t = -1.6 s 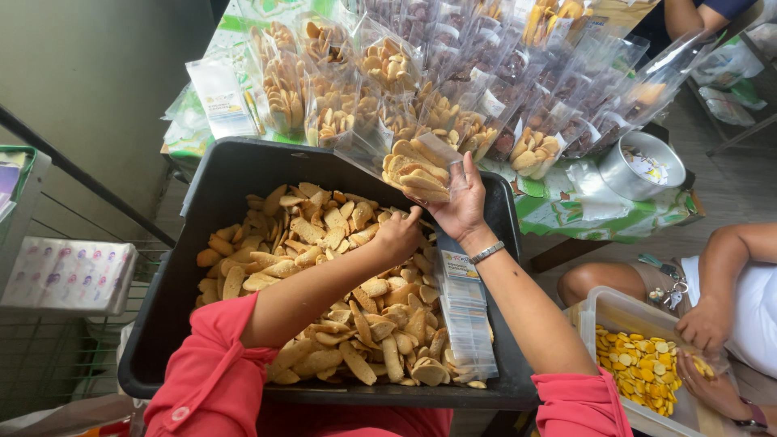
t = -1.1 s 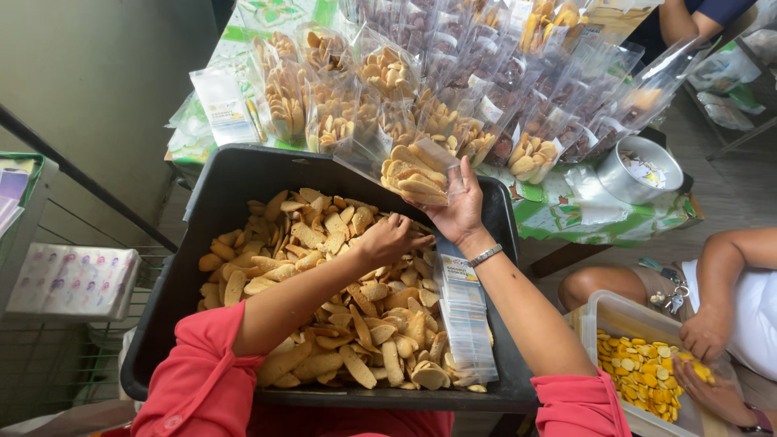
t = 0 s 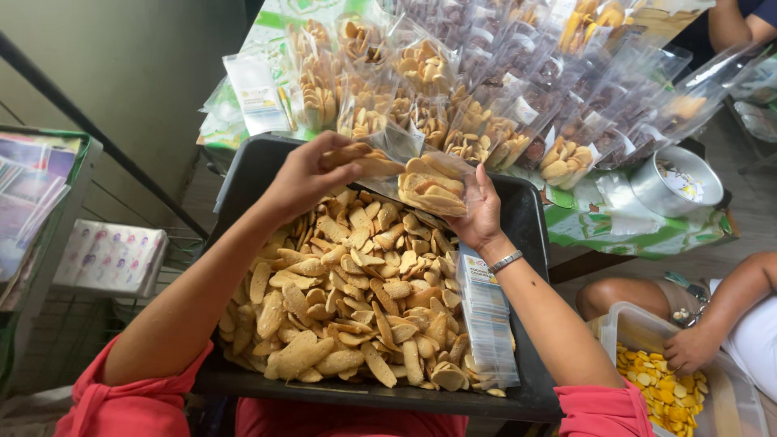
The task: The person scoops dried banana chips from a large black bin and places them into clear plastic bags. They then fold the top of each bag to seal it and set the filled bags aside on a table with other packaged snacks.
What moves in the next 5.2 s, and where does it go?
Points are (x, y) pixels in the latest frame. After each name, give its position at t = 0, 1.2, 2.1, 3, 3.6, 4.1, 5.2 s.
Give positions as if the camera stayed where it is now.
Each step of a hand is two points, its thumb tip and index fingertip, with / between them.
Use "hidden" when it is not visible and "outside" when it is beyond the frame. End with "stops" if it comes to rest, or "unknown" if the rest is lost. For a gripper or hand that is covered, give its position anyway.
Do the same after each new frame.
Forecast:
clear plastic bag of chips: (425, 182) (412, 197) (403, 217) (446, 169) (446, 170) (444, 172) (440, 173)
handful of banana chips: (362, 160) (385, 180) (415, 212) hidden hidden hidden hidden
left hand: (355, 163)/(351, 146) (368, 177)/(377, 176) (384, 211)/(391, 210) (327, 208)/(332, 192) (342, 196)/(302, 185) (343, 215)/(307, 190) (348, 226)/(329, 186)
right hand: (485, 165)/(448, 157) (465, 171)/(431, 168) (449, 178)/(411, 180) (510, 160)/(458, 154) (509, 161)/(462, 153) (505, 162)/(463, 155) (501, 161)/(460, 155)

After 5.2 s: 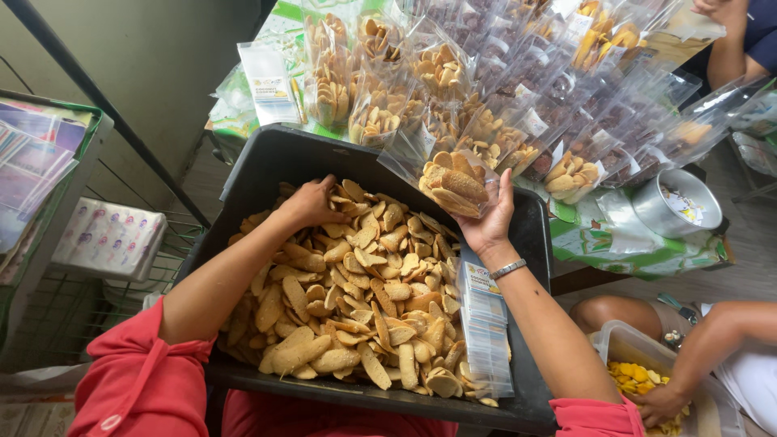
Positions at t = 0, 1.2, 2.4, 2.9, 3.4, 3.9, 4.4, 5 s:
handful of banana chips: hidden hidden (339, 207) (370, 211) (367, 227) (370, 216) (374, 245) (364, 251)
left hand: (351, 224)/(334, 181) (344, 225)/(338, 185) (334, 219)/(350, 188) (364, 233)/(385, 222) (361, 237)/(377, 217) (376, 214)/(368, 209) (365, 266)/(372, 236) (362, 261)/(365, 249)

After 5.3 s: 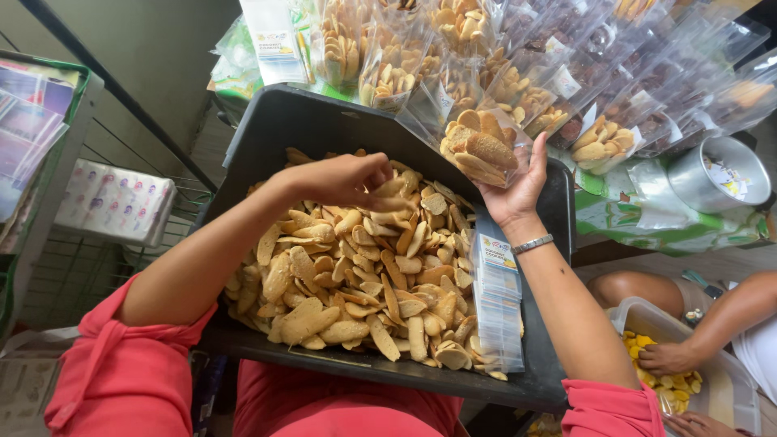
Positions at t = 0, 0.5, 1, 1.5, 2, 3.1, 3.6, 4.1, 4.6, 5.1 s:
clear plastic bag of chips: (474, 144) (472, 142) (471, 142) (468, 144) (469, 143) (488, 138) (486, 138) (455, 160) (458, 169) (462, 173)
handful of banana chips: (388, 195) (390, 209) (387, 208) (397, 196) (397, 194) (399, 195) (374, 120) (394, 138) (402, 141) (414, 157)
left hand: (384, 210)/(383, 191) (387, 224)/(395, 200) (384, 227)/(391, 197) (396, 211)/(400, 182) (397, 220)/(404, 178) (401, 219)/(416, 179) (379, 129)/(373, 99) (387, 149)/(399, 110) (380, 127)/(406, 121) (396, 157)/(419, 136)
right hand: (550, 137)/(499, 122) (548, 136)/(497, 121) (548, 134)/(498, 119) (547, 135)/(494, 121) (544, 136)/(494, 125) (572, 133)/(520, 111) (567, 133)/(518, 114) (532, 143)/(490, 125) (532, 146)/(492, 121) (516, 144)/(491, 123)

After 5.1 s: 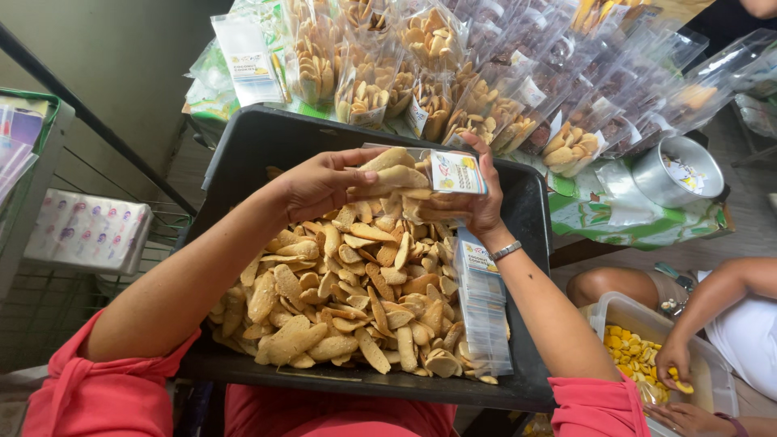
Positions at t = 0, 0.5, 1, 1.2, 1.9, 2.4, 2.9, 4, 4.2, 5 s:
clear plastic bag of chips: (439, 185) (417, 190) (424, 193) (422, 197) (411, 201) (406, 200) (414, 198) (402, 212) stops
handful of banana chips: (391, 172) (378, 160) (381, 171) (395, 189) (394, 198) (396, 194) (408, 186) hidden hidden hidden
left hand: (373, 173)/(395, 152) (361, 164)/(382, 145) (363, 169)/(383, 153) (377, 193)/(399, 174) (383, 202)/(402, 184) (381, 189)/(391, 184) (387, 197)/(386, 186) (390, 212)/(399, 198) stops
right hand: (487, 155)/(463, 136) (454, 163)/(426, 178) (456, 162)/(422, 182) (450, 164)/(421, 182) (440, 171)/(417, 171) (442, 167)/(409, 178) (456, 158)/(412, 179) (437, 173)/(408, 186) stops

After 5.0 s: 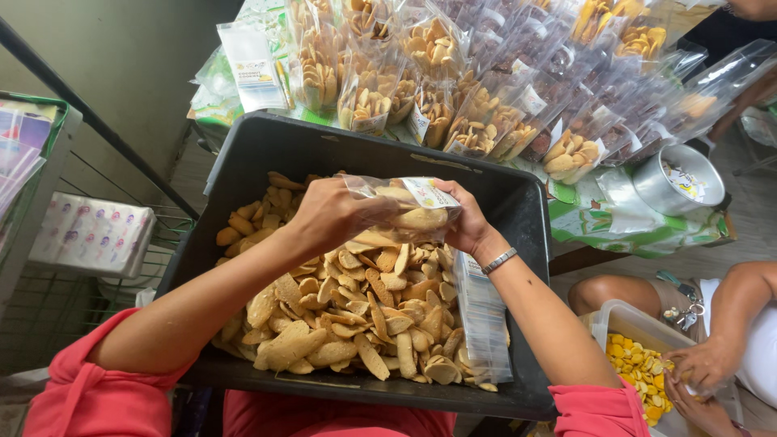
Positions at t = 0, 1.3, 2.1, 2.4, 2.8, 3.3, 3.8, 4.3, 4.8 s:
clear plastic bag of chips: (407, 211) (421, 197) (399, 207) (408, 202) (412, 207) (409, 217) (404, 202) (408, 203) (402, 215)
left hand: (389, 212)/(399, 204) (380, 203)/(380, 182) (386, 214)/(386, 213) (365, 229)/(356, 219) (388, 213)/(384, 214) (398, 217)/(402, 207) (376, 180)/(385, 175) (377, 195)/(378, 191) (380, 228)/(386, 218)
right hand: (439, 180)/(410, 186) (463, 169)/(434, 168) (453, 174)/(416, 178) (456, 171)/(425, 169) (471, 170)/(426, 169) (464, 172)/(426, 171) (433, 195)/(418, 164) (436, 212)/(426, 157) (436, 180)/(406, 179)

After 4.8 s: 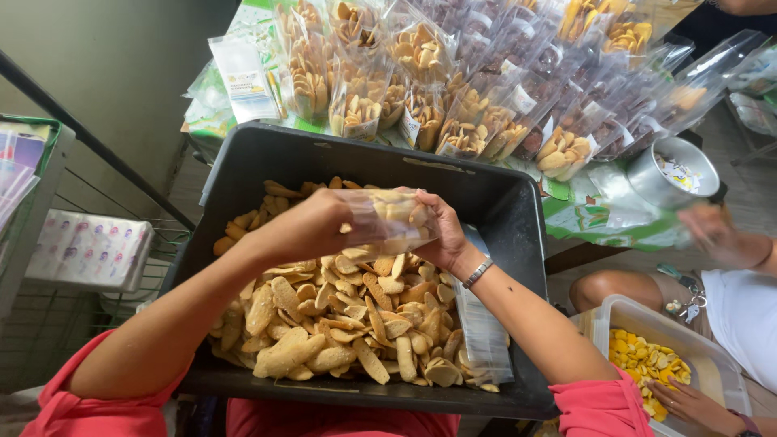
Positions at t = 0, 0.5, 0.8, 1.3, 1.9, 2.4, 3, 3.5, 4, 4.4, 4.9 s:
clear plastic bag of chips: (391, 222) (393, 213) (394, 207) (390, 191) (466, 62) (475, 59) stops
empty clear plastic bag: hidden hidden hidden hidden hidden hidden (361, 191) (393, 203) (360, 195) (356, 196) (358, 201)
left hand: (371, 235)/(377, 226) (368, 222)/(375, 207) (359, 205)/(377, 186) (449, 118)/(438, 118) (448, 32)/(461, 7) (432, 133)/(449, 89) (374, 218)/(362, 170) (360, 207)/(357, 204) (367, 222)/(368, 224) stops
right hand: (425, 187)/(396, 187) (431, 186)/(398, 186) (440, 179)/(400, 185) (417, 209)/(419, 215) (445, 235)/(461, 230) (439, 244)/(440, 237) (396, 218)/(395, 209) (392, 210)/(392, 196) (376, 231)/(369, 203) stops

